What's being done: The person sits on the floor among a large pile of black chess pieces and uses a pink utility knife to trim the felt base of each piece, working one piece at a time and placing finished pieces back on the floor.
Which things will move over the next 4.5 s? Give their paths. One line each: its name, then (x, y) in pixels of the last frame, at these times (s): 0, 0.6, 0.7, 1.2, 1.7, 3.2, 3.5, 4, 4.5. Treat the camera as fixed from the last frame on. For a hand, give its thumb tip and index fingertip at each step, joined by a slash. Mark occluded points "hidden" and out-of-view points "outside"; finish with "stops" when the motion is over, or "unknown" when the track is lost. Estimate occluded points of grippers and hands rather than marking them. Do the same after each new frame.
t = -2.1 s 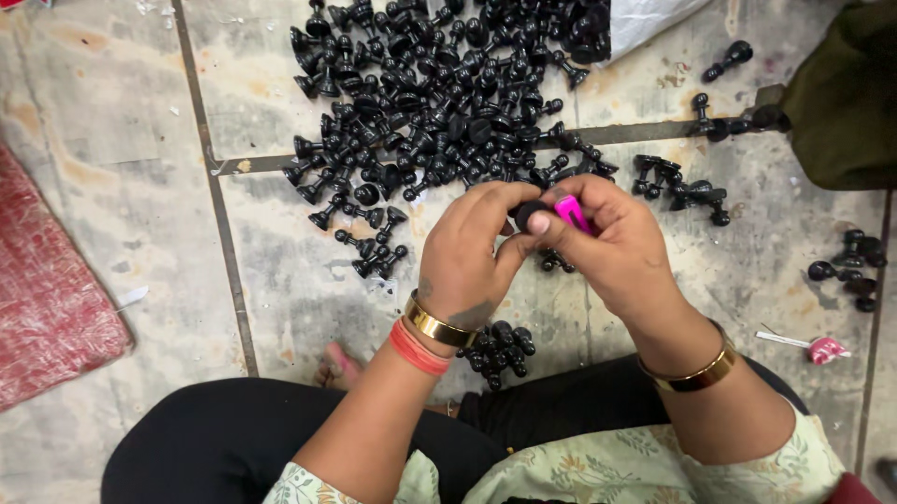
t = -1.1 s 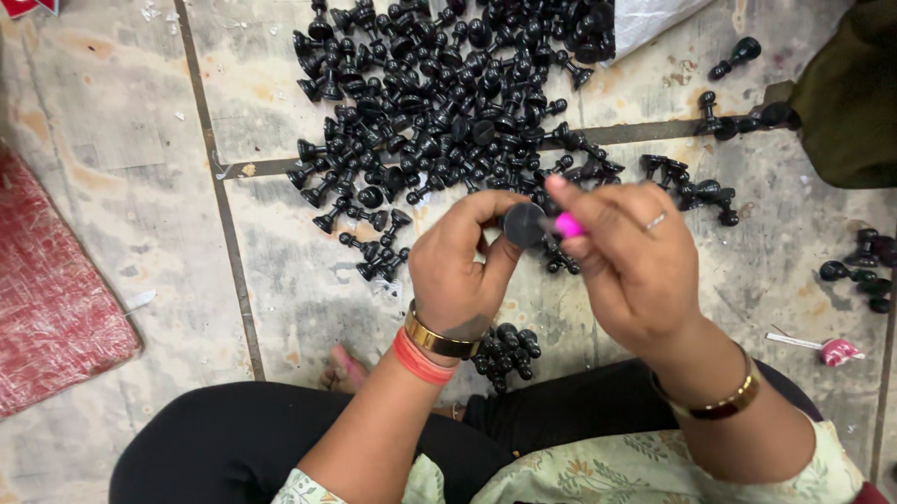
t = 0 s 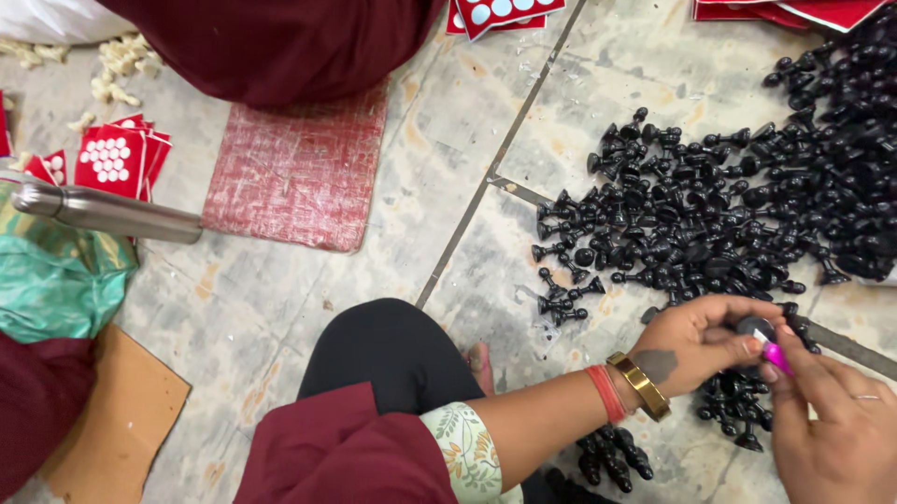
black chess piece: (754, 330) (747, 329) (745, 330) (742, 332) (740, 331) (742, 327) (746, 323) (737, 317) (741, 317)
left hand: (757, 346)/(767, 322) (756, 338)/(768, 316) (757, 339)/(767, 317) (751, 345)/(769, 320) (748, 340)/(767, 322) (749, 332)/(768, 318) (740, 322)/(764, 307) (739, 319)/(759, 306) (745, 314)/(758, 305)
right hand: (770, 367)/(780, 341) (775, 367)/(789, 358) (778, 371)/(791, 361) (778, 373)/(791, 363) (775, 371)/(785, 359) (777, 364)/(784, 345) stops

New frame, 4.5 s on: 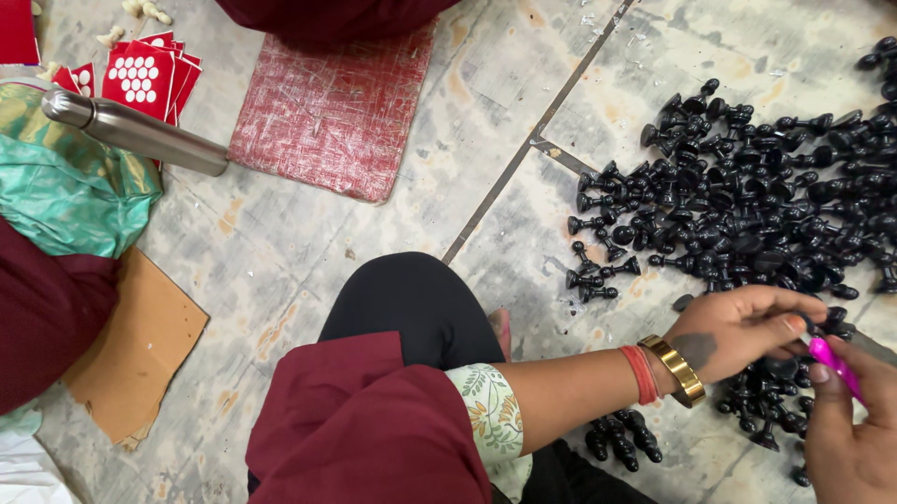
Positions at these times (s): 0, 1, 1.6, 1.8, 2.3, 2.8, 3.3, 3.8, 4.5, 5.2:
pink utility knife: (838, 368) (813, 363) (808, 363) (840, 392) (843, 401) (841, 415) (831, 422) (823, 421) (877, 414) (880, 429)
black chess piece: (793, 325) (782, 325) (745, 323) (737, 323) (745, 325) (732, 331) (721, 332) (716, 329) (757, 331) (765, 345)
left hand: (800, 323)/(814, 316) (784, 334)/(799, 316) (732, 317)/(760, 307) (723, 310)/(756, 300) (743, 344)/(767, 305) (738, 340)/(762, 319) (718, 339)/(753, 322) (736, 339)/(745, 313) (747, 329)/(776, 310) (779, 362)/(800, 332)
right hand: (825, 377)/(832, 363) (810, 378)/(821, 358) (800, 370)/(811, 341) (799, 381)/(804, 350) (798, 385)/(799, 353) (791, 386)/(793, 358) (779, 383)/(785, 361) (779, 385)/(790, 360) (819, 384)/(839, 365) (815, 393)/(840, 370)

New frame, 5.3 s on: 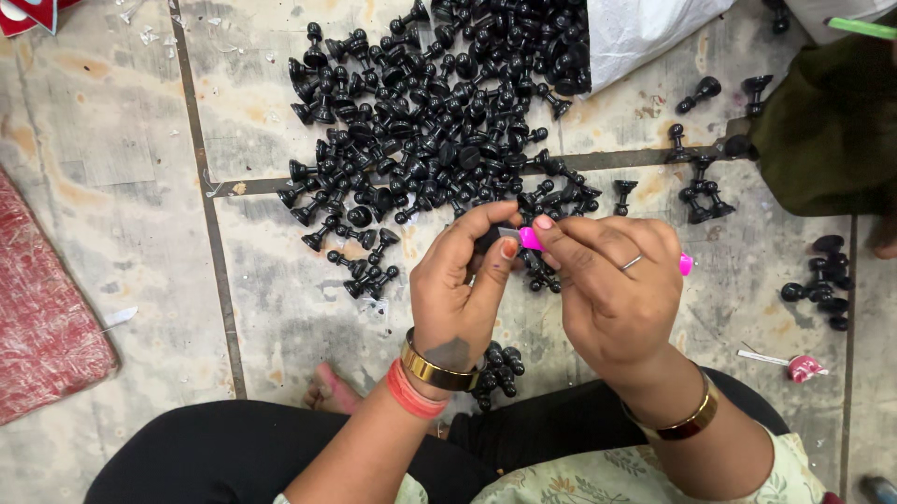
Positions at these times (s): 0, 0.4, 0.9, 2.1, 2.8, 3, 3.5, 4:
pink utility knife: (594, 249) (598, 245) (599, 250) (562, 250) (565, 256) (565, 257) (551, 220) (574, 229)
black chess piece: (495, 238) (497, 234) (497, 241) (518, 232) (516, 229) (520, 238) (481, 206) (498, 205)
left hand: (512, 243)/(510, 204) (514, 243)/(507, 200) (514, 249)/(506, 210) (512, 228)/(527, 209) (521, 238)/(520, 210) (533, 244)/(531, 216) (478, 213)/(487, 184) (487, 217)/(500, 172)
right hand: (551, 250)/(538, 225) (547, 252)/(538, 221) (551, 248)/(539, 224) (527, 245)/(536, 221) (543, 241)/(538, 215) (543, 240)/(540, 220) (545, 228)/(533, 193) (554, 239)/(524, 199)

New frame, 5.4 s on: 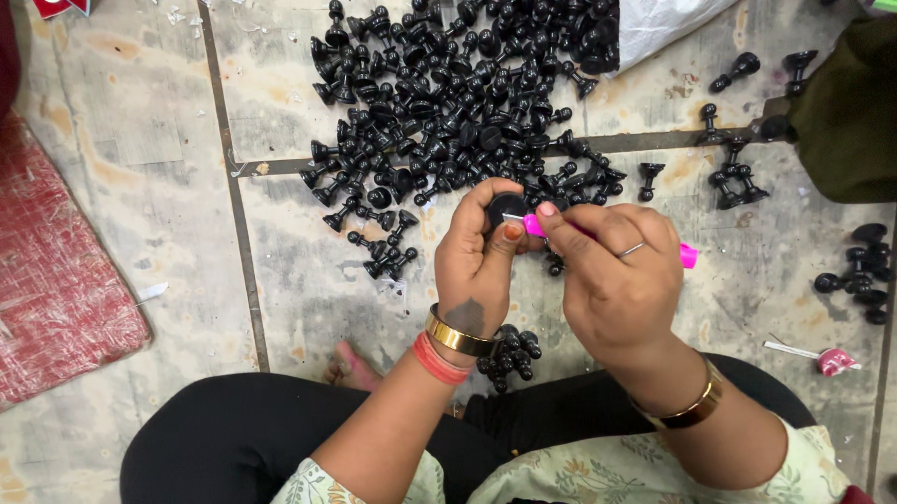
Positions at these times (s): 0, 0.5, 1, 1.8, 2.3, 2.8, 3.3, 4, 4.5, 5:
pink utility knife: (600, 238) (587, 240) (605, 221) (608, 222) (589, 231) (590, 235) (586, 235) (605, 232) (607, 237) (606, 240)
right hand: (567, 236)/(542, 213) (556, 242)/(532, 214) (570, 227)/(543, 197) (572, 226)/(552, 193) (557, 235)/(542, 201) (561, 238)/(546, 201) stops

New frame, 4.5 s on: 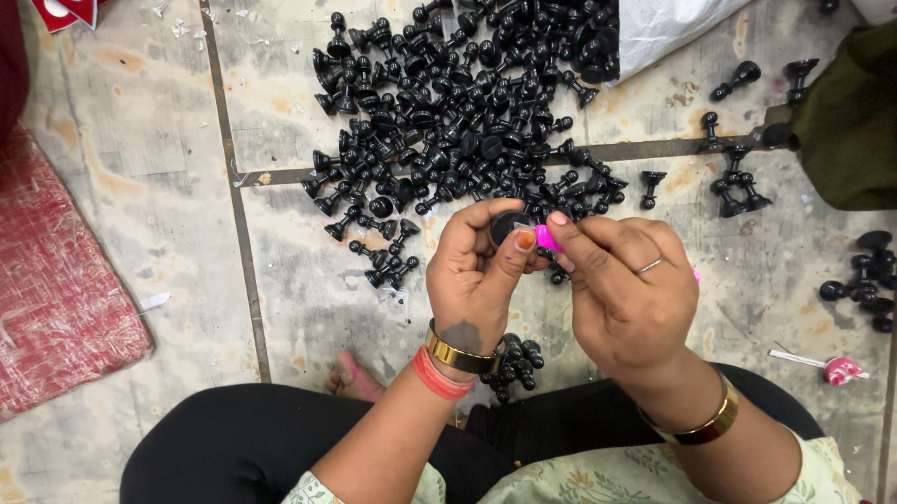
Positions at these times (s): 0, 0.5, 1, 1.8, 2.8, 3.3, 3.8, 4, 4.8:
pink utility knife: (607, 253) (606, 256) (582, 225) (575, 239) hidden hidden (636, 220) (581, 284) (535, 319)
black chess piece: (510, 228) (507, 234) (504, 219) (501, 213) (537, 197) (581, 174) (588, 203) (532, 278) hidden
left hand: (525, 238)/(514, 205) (522, 239)/(509, 213) (504, 231)/(507, 200) (481, 216)/(503, 182) (549, 195)/(553, 196) (563, 186)/(580, 168) (468, 186)/(476, 167) (436, 199)/(407, 172) (476, 247)/(484, 230)
right hand: (566, 252)/(551, 217) (564, 255)/(552, 219) (571, 231)/(574, 201) (561, 242)/(548, 212) unknown

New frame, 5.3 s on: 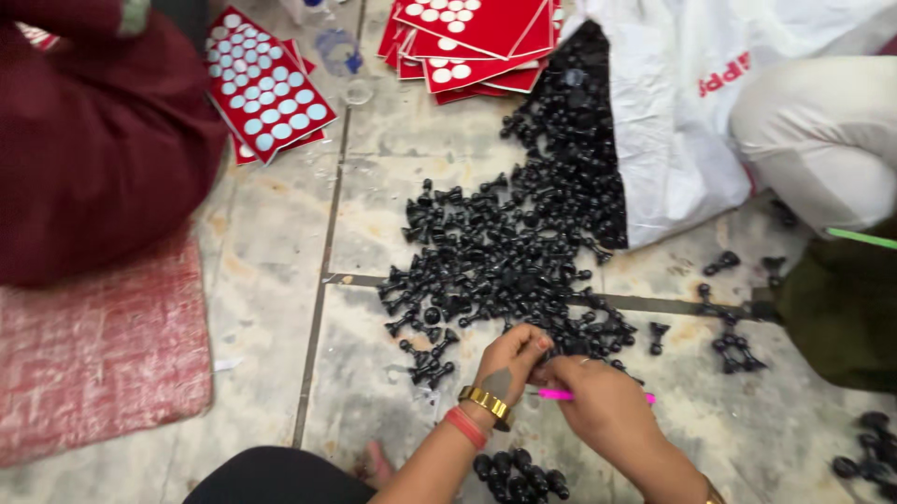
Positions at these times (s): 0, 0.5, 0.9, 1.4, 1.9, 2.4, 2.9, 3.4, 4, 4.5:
pink utility knife: (591, 396) (581, 369) (596, 364) (602, 360) (599, 362) (592, 361) (591, 363) (597, 357) (605, 360) (603, 361)
black chess piece: (549, 354) (559, 342) (561, 343) (569, 347) (566, 342) (555, 337) (556, 338) (558, 337) (571, 339) (568, 344)
left hand: (542, 337)/(543, 343) (556, 343)/(561, 332) (571, 353)/(570, 329) (567, 351)/(578, 328) (565, 347)/(571, 330) (555, 341)/(564, 326) (558, 341)/(567, 326) (570, 352)/(568, 324) (567, 350)/(572, 323) (567, 349)/(577, 329)
right hand: (558, 391)/(549, 376) (567, 359)/(570, 328) (575, 353)/(584, 330) (576, 348)/(587, 333) (577, 350)/(584, 332) (567, 356)/(575, 334) (570, 356)/(577, 335) (575, 350)/(577, 334) (577, 347)/(583, 335) (576, 352)/(585, 346)

